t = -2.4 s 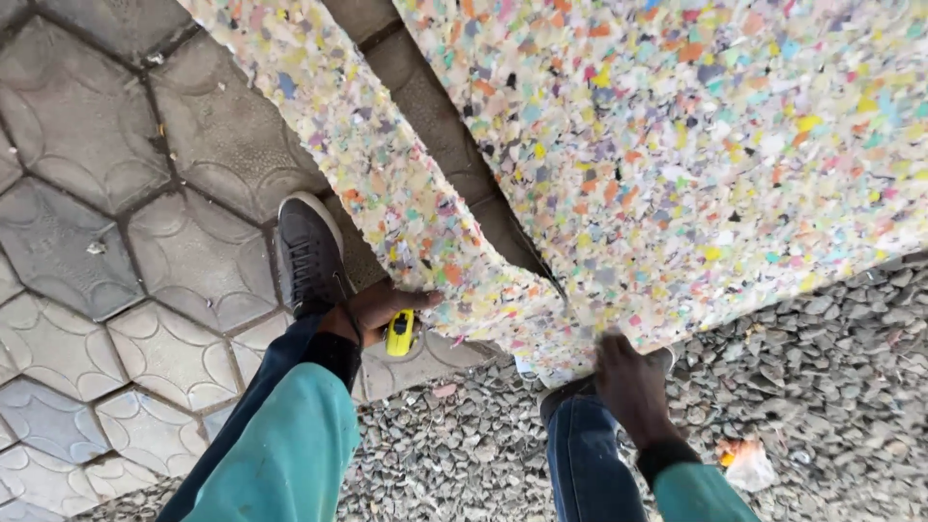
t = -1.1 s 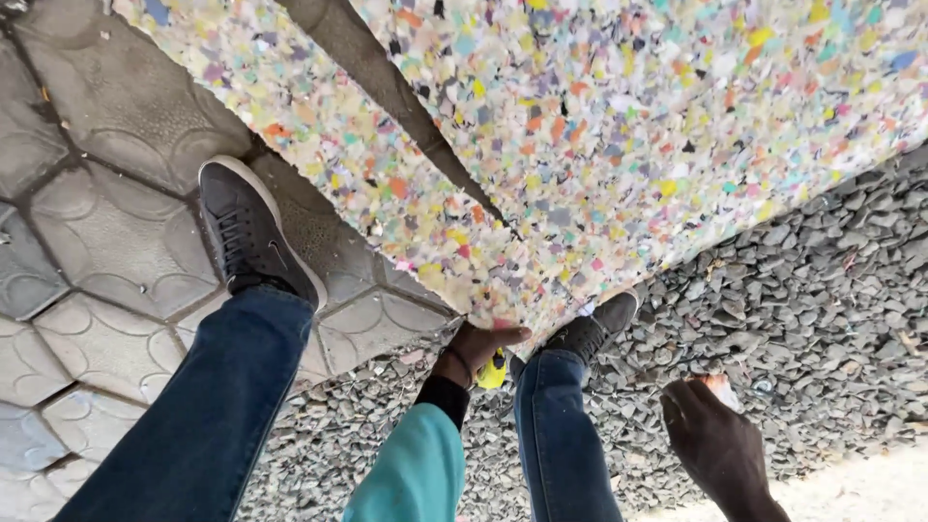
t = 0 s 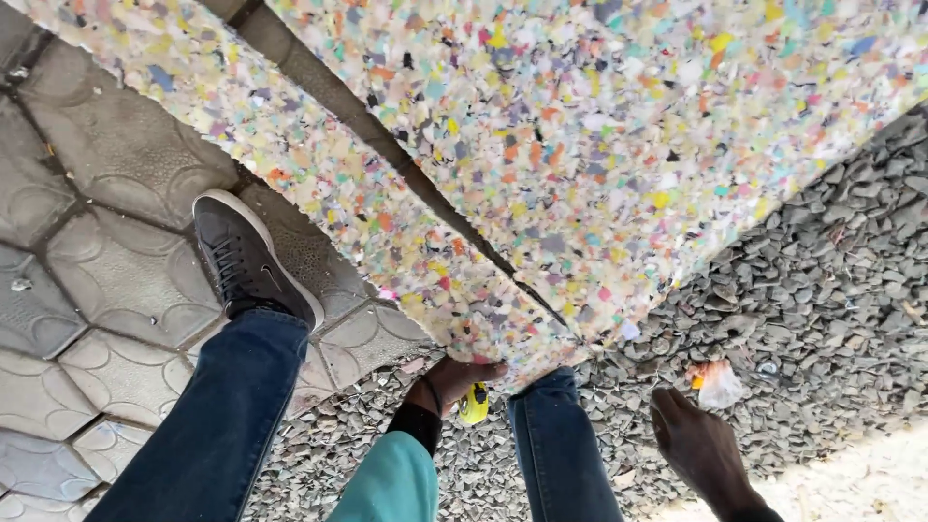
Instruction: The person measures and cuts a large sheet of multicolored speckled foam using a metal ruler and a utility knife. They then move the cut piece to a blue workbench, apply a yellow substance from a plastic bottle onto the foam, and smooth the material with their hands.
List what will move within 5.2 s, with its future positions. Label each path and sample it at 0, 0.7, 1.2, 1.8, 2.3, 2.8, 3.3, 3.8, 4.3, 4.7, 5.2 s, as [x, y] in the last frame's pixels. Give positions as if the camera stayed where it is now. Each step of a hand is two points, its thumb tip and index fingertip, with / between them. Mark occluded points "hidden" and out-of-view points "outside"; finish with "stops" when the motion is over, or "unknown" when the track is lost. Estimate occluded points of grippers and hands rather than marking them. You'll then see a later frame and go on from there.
narrow speckled foam strip: [312, 181] [293, 159] [462, 242] hidden hidden hidden hidden hidden hidden hidden hidden
yellow tape measure: [474, 405] [464, 413] outside hidden hidden hidden hidden hidden hidden hidden hidden
long thin metal blade: [624, 365] [598, 346] [869, 439] hidden hidden hidden hidden hidden hidden hidden hidden
left hand: [506, 369]/[505, 336] [493, 382]/[495, 368] unknown
right hand: [654, 415]/[656, 410] [631, 402]/[629, 392] unknown

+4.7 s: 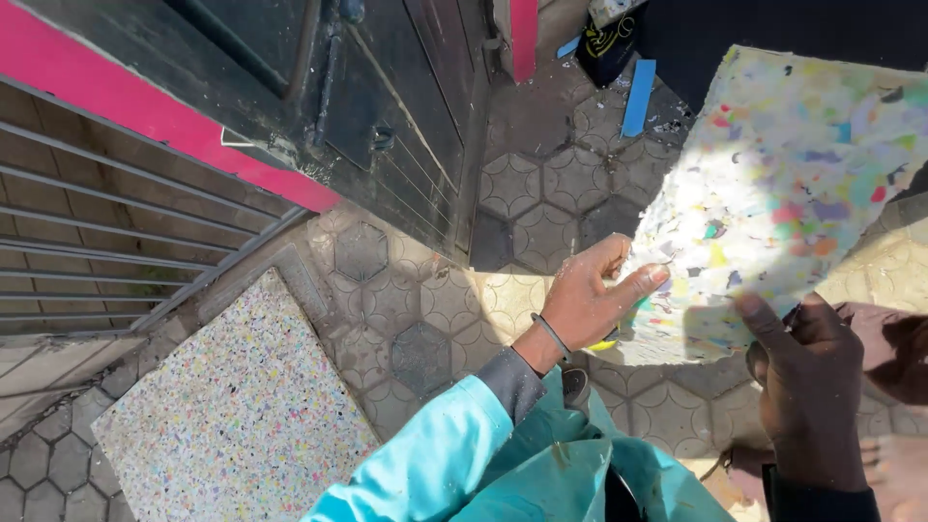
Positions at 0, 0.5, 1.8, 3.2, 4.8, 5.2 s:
narrow speckled foam strip: [768, 210] outside outside outside stops
yellow tape measure: [599, 345] [772, 221] outside outside hidden hidden
yellow plastic glue bottle: [764, 199] [764, 199] hidden hidden [771, 197] [806, 166]
left hand: [656, 271]/[610, 276] outside/[878, 146] outside outside [803, 169]/[800, 207] [836, 164]/[844, 172]
right hand: [741, 292]/[790, 346] outside outside outside unknown

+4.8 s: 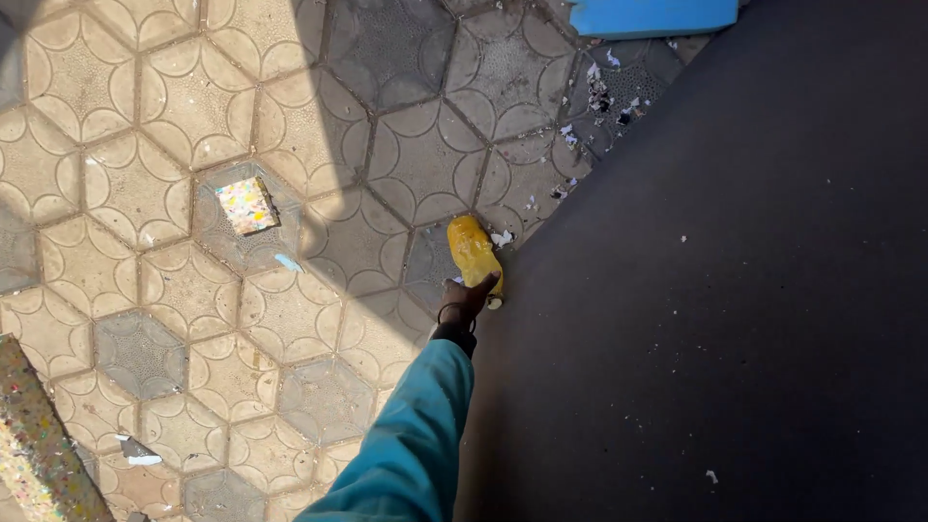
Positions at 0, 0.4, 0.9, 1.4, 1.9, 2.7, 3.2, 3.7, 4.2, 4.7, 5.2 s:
yellow plastic glue bottle: [474, 257] [498, 278] outside outside outside outside outside outside outside outside outside
left hand: [502, 277]/[458, 291] [484, 303]/[474, 316] outside outside outside outside outside outside outside outside outside

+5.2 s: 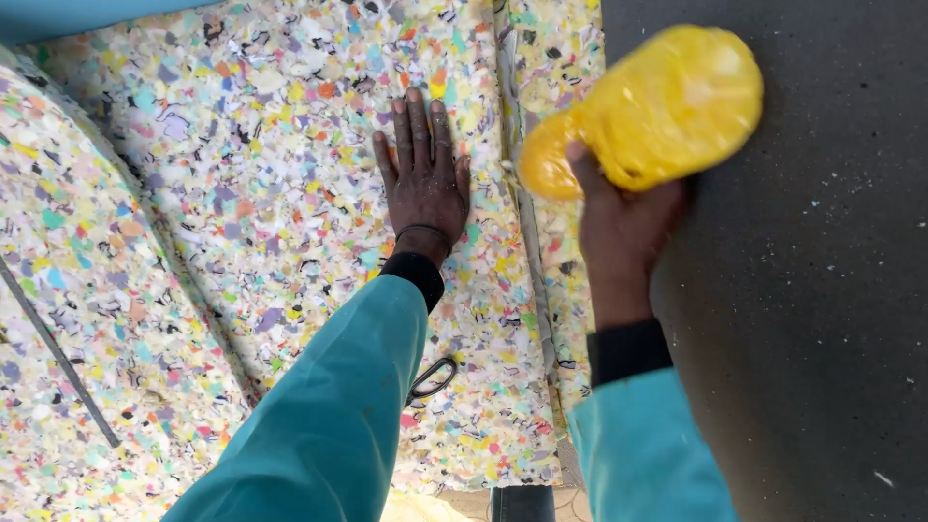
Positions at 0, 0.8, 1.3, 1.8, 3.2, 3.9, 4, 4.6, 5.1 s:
yellow plastic glue bottle: [642, 116] [649, 278] [645, 271] [659, 331] [622, 468] [614, 249] [634, 325] [612, 169] outside
left hand: [468, 149]/[440, 100] [489, 258]/[453, 208] [485, 254]/[454, 206] [511, 310]/[462, 233] [503, 348]/[468, 264] [509, 350]/[473, 263] [511, 351]/[475, 263] [513, 351]/[479, 265] [519, 343]/[485, 259]
right hand: [571, 139]/[633, 117] [586, 281]/[653, 259] [583, 294]/[637, 271] [585, 344]/[659, 317] [596, 475]/[657, 469] [625, 269]/[636, 246] [657, 329]/[653, 297] [568, 197]/[631, 162] outside

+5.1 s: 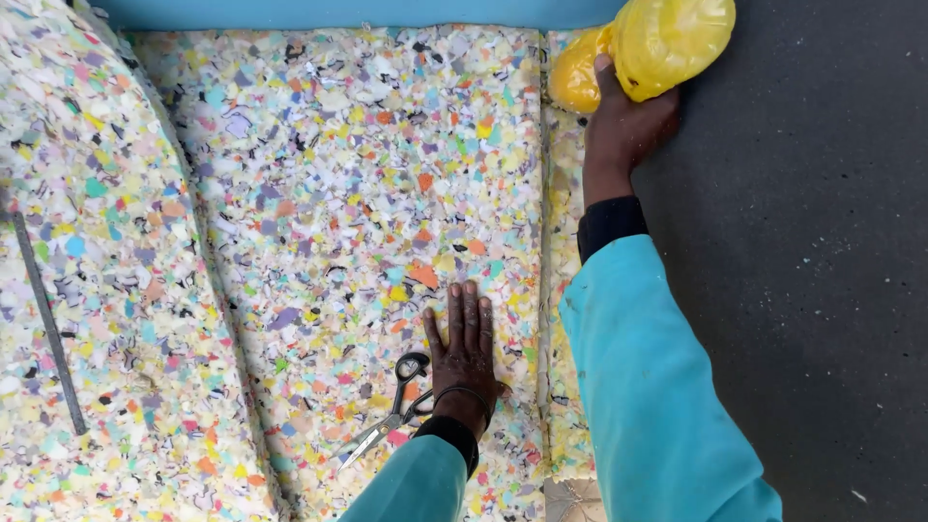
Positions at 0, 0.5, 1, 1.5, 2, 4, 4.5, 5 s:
narrow speckled foam strip: [123, 261] [123, 261] [123, 261] [123, 261] [176, 288] [483, 515] [623, 285] [595, 287]
yellow plastic glue bottle: [645, 51] [607, 385] [594, 440] [633, 457] [480, 273] [199, 73] stops
left hand: [506, 383]/[486, 298] [501, 387]/[481, 303] [496, 387]/[475, 300] [514, 391]/[488, 302] [231, 363]/[147, 349] unknown
right hand: [595, 64]/[653, 52] [581, 402]/[636, 379] [596, 462]/[603, 462] [602, 460]/[642, 433] [473, 265]/[484, 241] [547, 511]/[587, 401] [629, 187]/[700, 138] [605, 197]/[662, 153]

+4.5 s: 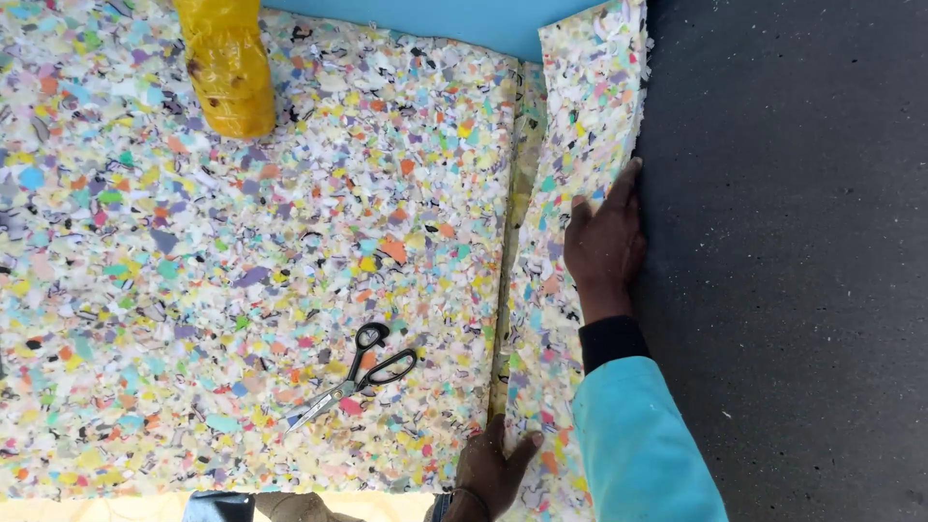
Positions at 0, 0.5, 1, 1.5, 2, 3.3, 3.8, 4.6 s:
narrow speckled foam strip: [568, 276] [544, 281] [535, 269] [531, 238] [533, 238] [529, 252] [527, 255] [522, 258]
left hand: [536, 430]/[507, 419] [525, 431]/[484, 429] [504, 121]/[509, 86] [499, 128]/[500, 85] [501, 131]/[500, 88] [492, 102]/[496, 68] [499, 86]/[499, 65] [501, 89]/[502, 62]
right hand: [579, 195]/[637, 162] [559, 206]/[606, 175] [535, 199]/[579, 177] [527, 114]/[563, 78] [523, 105]/[560, 68] [516, 111]/[514, 77] [515, 106]/[526, 69] [514, 96]/[562, 66]

